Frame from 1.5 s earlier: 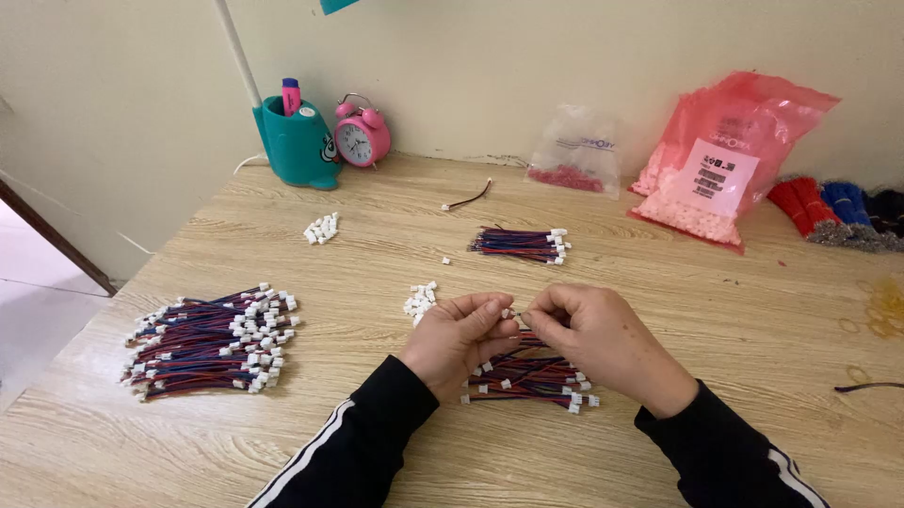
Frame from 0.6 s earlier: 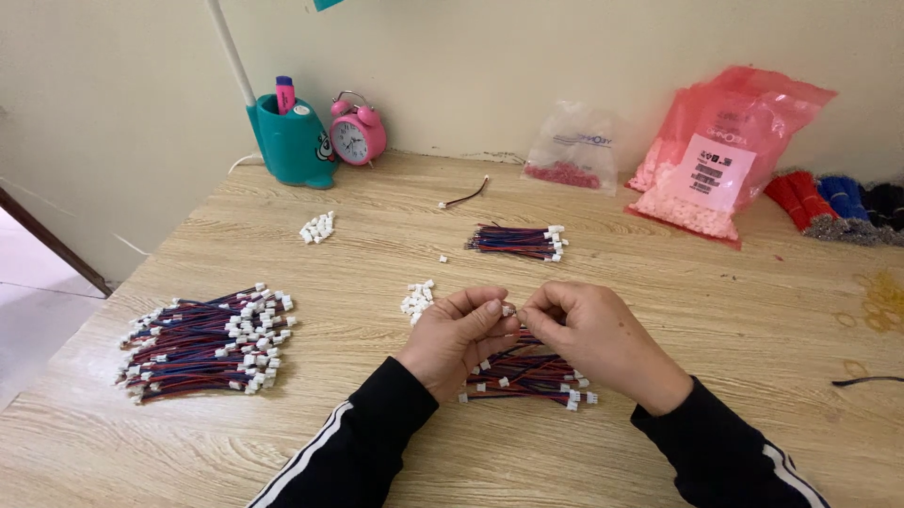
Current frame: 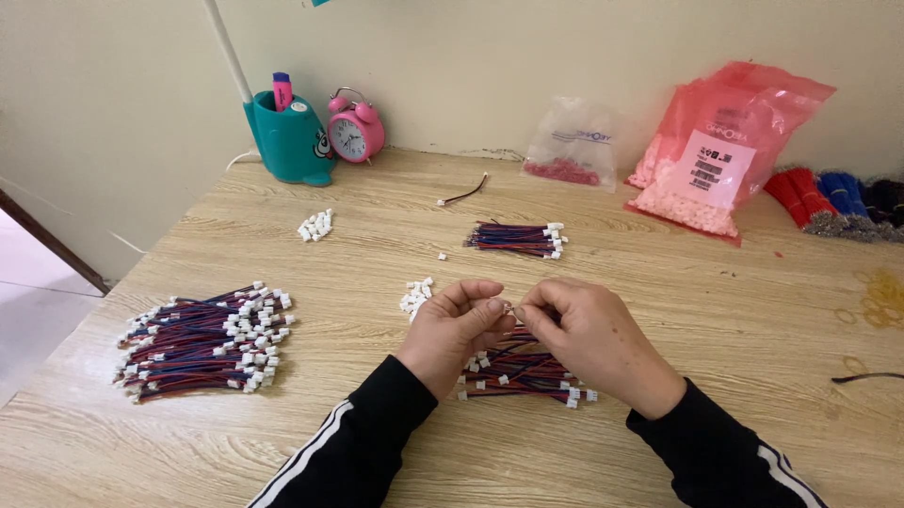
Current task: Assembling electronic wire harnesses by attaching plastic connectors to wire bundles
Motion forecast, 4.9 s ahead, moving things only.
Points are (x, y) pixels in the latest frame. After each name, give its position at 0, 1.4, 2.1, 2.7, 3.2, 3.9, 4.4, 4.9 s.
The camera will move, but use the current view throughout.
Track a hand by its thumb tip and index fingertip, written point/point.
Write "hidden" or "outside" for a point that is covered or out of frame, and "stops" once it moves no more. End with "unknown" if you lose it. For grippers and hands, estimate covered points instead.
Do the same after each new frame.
red, blue and black wire harness: (518, 309) (509, 309) (513, 307) (513, 307) (509, 309) (536, 322) (531, 321) (521, 327)
left hand: (499, 305)/(500, 292) (490, 299)/(491, 289) (494, 299)/(496, 287) (493, 299)/(494, 287) (496, 303)/(496, 293) (507, 322)/(504, 320) (504, 324)/(504, 319) (493, 292)/(494, 271)
right hand: (524, 306)/(522, 318) (511, 319)/(514, 319) (520, 311)/(527, 317) (518, 310)/(527, 316) (512, 305)/(520, 314) (554, 256)/(556, 254) (550, 247)/(554, 243) (580, 245)/(575, 249)

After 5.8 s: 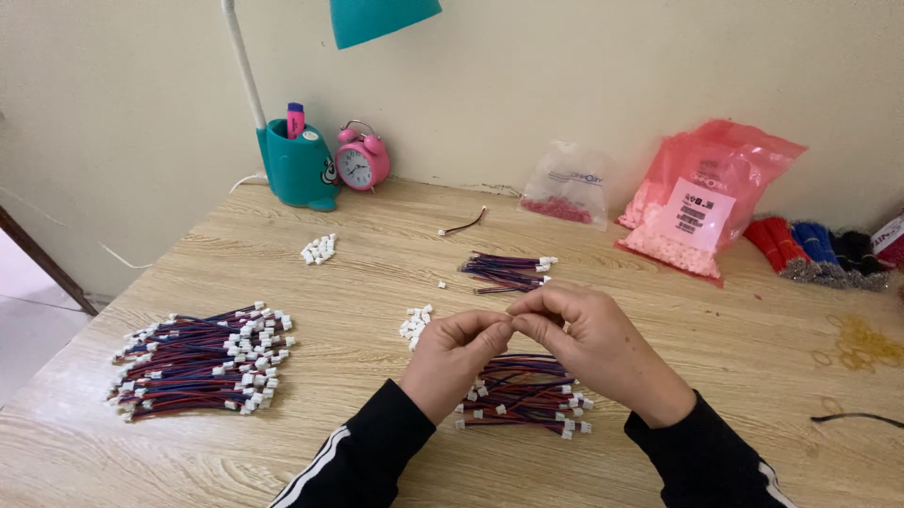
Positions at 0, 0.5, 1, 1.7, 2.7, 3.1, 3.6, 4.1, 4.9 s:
red, blue and black wire harness: (511, 317) (534, 305) (507, 334) (508, 321) (511, 322) (512, 324) (516, 325) (507, 332) (507, 335)
small white plastic connector: (441, 284) (441, 284) (441, 284) (441, 284) (441, 284) (453, 295) (471, 311) (491, 329) (496, 334)
left hand: (510, 328)/(517, 326) (488, 322)/(489, 322) (499, 337)/(502, 336) (495, 321)/(496, 321) (413, 284)/(414, 274) (442, 284)/(442, 279) (480, 302)/(479, 296) (485, 334)/(491, 320) (490, 336)/(495, 325)
right hand: (514, 320)/(509, 318) (581, 283)/(574, 277) (511, 330)/(510, 337) (522, 323)/(522, 329) (518, 324)/(515, 328) (516, 325)/(515, 330) (517, 325)/(519, 332) (514, 332)/(515, 340) (514, 336)/(514, 343)

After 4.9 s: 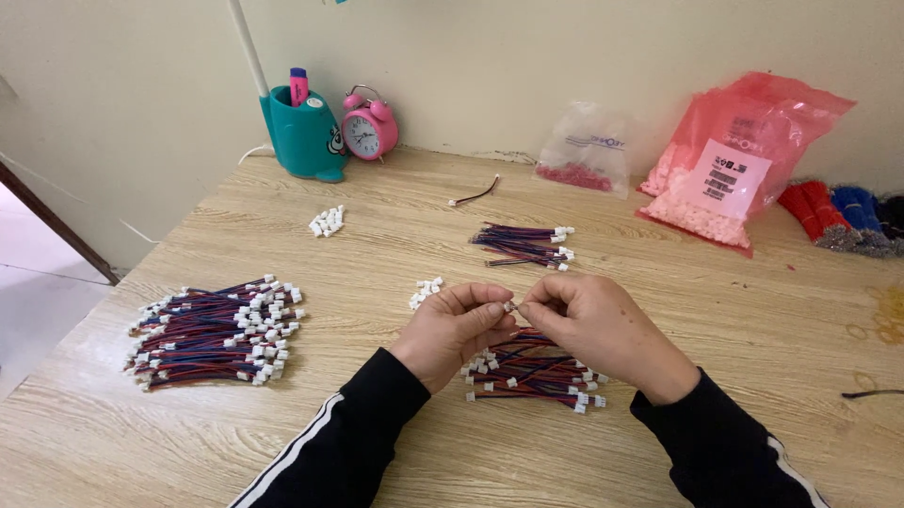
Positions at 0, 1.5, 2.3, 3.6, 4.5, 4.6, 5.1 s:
red, blue and black wire harness: (520, 308) (516, 308) (513, 306) (507, 306) (495, 302) (495, 302) (503, 301)
small white plastic connector: (508, 306) (509, 307) (507, 305) (500, 304) (486, 300) stops
left hand: (502, 309)/(508, 297) (501, 306)/(504, 297) (501, 306)/(504, 298) (495, 295)/(499, 305) (480, 286)/(476, 284) stops
right hand: (528, 309)/(528, 316) (524, 307)/(522, 314) (519, 306)/(520, 315) (514, 306)/(509, 311) (494, 313)/(489, 319) (494, 318)/(492, 324) (509, 305)/(515, 311)

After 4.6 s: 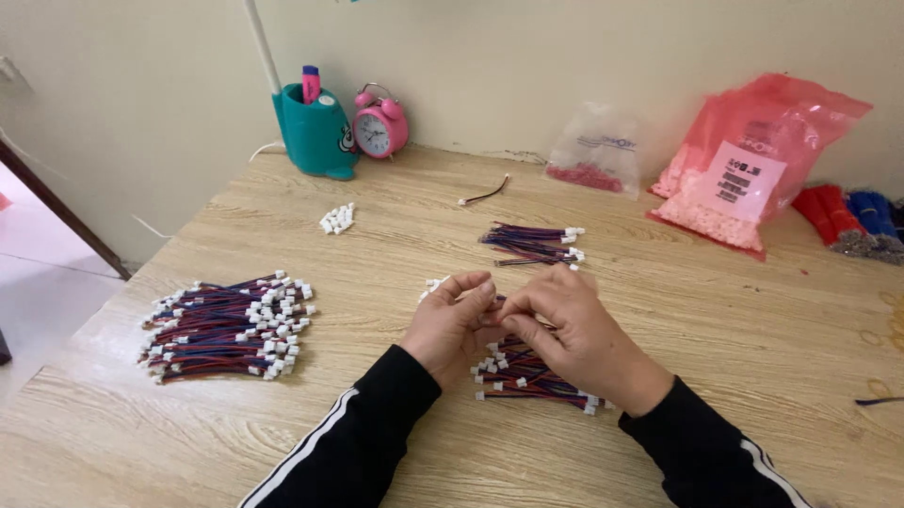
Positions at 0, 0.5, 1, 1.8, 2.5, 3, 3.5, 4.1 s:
red, blue and black wire harness: (504, 301) (512, 300) (513, 301) (537, 324) (552, 325) (542, 330) stops
red, blue and black wire harness: hidden hidden hidden hidden (535, 250) (527, 281) (514, 303) (551, 285)
left hand: (489, 285)/(485, 279) (493, 286)/(490, 278) (494, 288)/(490, 280) (503, 309)/(503, 301) (510, 323)/(515, 321) (534, 310)/(517, 262) (523, 303)/(533, 304) (500, 298)/(507, 299)
right hand: (504, 317)/(502, 323) (518, 304)/(524, 310) (519, 304)/(525, 311) (585, 246)/(580, 239) (571, 262)/(569, 256) (550, 282)/(550, 269) (535, 307)/(530, 287) (596, 274)/(590, 259)

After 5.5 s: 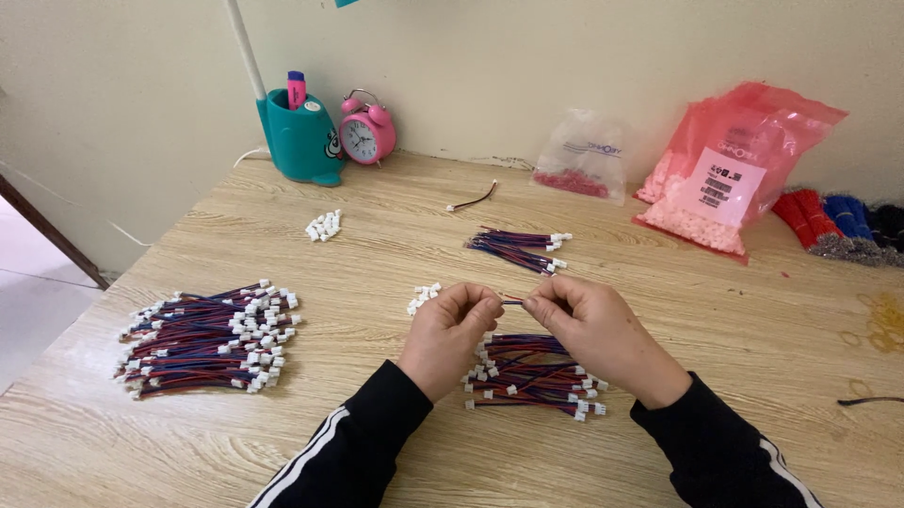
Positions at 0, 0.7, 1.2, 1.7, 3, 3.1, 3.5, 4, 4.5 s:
red, blue and black wire harness: (517, 301) (517, 309) (521, 307) (517, 304) (516, 311) (516, 312) (516, 315) stops
left hand: (495, 302)/(499, 305) (499, 307)/(504, 311) (511, 312)/(515, 314) (504, 304)/(508, 304) (500, 306)/(505, 314) (500, 306)/(505, 313) (502, 307)/(504, 308) (400, 273)/(405, 267) (421, 293)/(424, 284)
right hand: (532, 302)/(530, 314) (526, 309)/(523, 313) (531, 309)/(528, 317) (529, 311)/(525, 316) (526, 316)/(524, 321) (524, 316)/(523, 322) (525, 319)/(523, 323) (529, 320)/(533, 335) (526, 321)/(532, 338)

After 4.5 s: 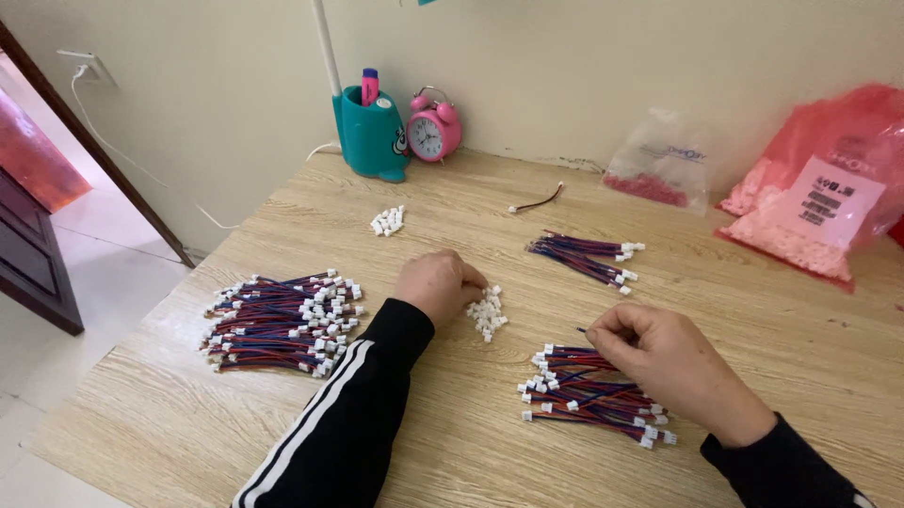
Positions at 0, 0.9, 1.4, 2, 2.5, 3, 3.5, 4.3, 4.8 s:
small white plastic connector: hidden (553, 301) (570, 320) (573, 323) (577, 325) (574, 330) (567, 321) stops
left hand: (480, 294)/(483, 285) (549, 305)/(566, 290) (565, 323)/(570, 316) (565, 324)/(574, 312) (567, 326)/(573, 315) (567, 329)/(575, 320) (560, 320)/(567, 309) stops

